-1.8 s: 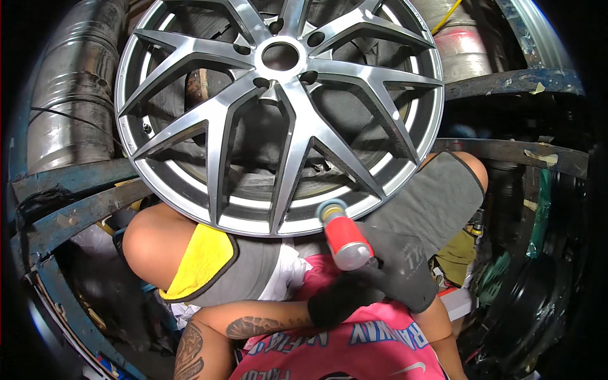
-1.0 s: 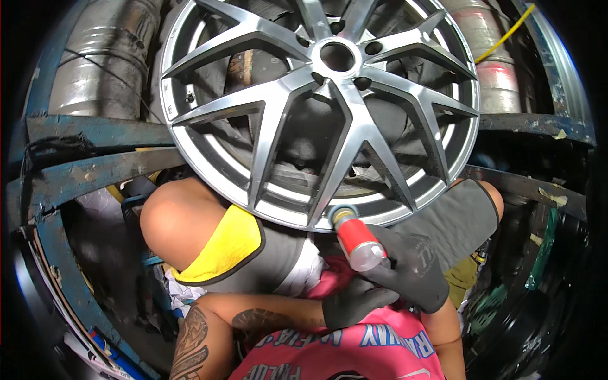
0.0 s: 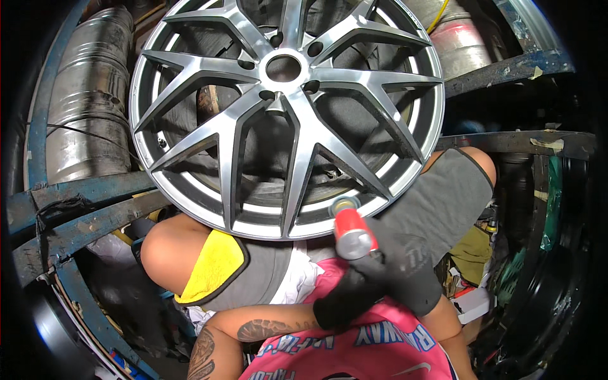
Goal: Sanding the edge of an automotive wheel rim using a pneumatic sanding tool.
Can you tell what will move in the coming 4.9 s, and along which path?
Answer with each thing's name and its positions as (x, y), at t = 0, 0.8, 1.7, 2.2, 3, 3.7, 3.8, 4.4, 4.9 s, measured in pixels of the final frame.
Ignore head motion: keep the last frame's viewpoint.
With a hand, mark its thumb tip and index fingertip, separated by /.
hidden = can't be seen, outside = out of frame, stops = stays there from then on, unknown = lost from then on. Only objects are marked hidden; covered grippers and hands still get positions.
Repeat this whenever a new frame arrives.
red pneumatic sander: (352, 231) (375, 224) (373, 221) (389, 212) (391, 215) (329, 247) (324, 247) (375, 217) (385, 220)
left hand: (383, 289)/(391, 274) (392, 289)/(397, 264) (399, 298)/(401, 266) (407, 293)/(413, 273) (404, 287)/(411, 276) (375, 273)/(378, 261) (368, 268)/(370, 257) (393, 283)/(402, 270) (388, 286)/(400, 274)
right hand: (350, 267)/(354, 233) (383, 265)/(383, 239) (371, 252)/(375, 226) (381, 247)/(387, 220) (391, 248)/(397, 220) (336, 272)/(330, 233) (334, 275)/(325, 232) (372, 251)/(379, 219) (383, 257)/(389, 222)

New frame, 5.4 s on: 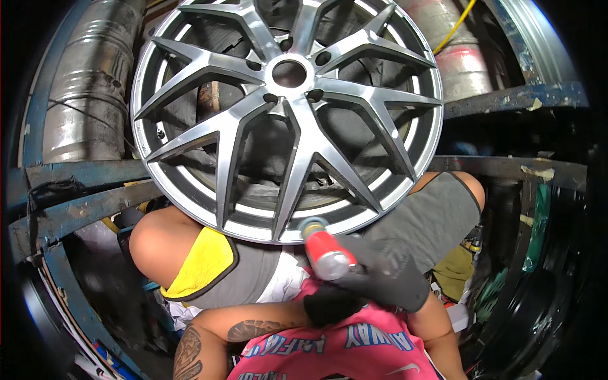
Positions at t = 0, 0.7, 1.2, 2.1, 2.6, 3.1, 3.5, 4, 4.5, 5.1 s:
red pneumatic sander: (326, 252) (329, 247) (318, 249) (350, 244) (327, 255) (349, 236) (342, 240) (320, 248) (313, 243) (417, 263)
left hand: (376, 300)/(380, 289) (377, 300)/(387, 285) (371, 300)/(381, 281) (361, 292)/(376, 286) (364, 290)/(378, 278) (370, 287)/(380, 272) (370, 285)/(379, 270) (364, 289)/(371, 276) (354, 289)/(364, 275) (368, 282)/(367, 264)
right hand: (335, 280)/(335, 249) (339, 280)/(335, 251) (334, 280)/(325, 253) (351, 273)/(355, 238) (339, 277)/(341, 242) (356, 267)/(354, 237) (342, 271)/(345, 236) (339, 274)/(343, 239) (335, 276)/(332, 249) (405, 283)/(417, 273)

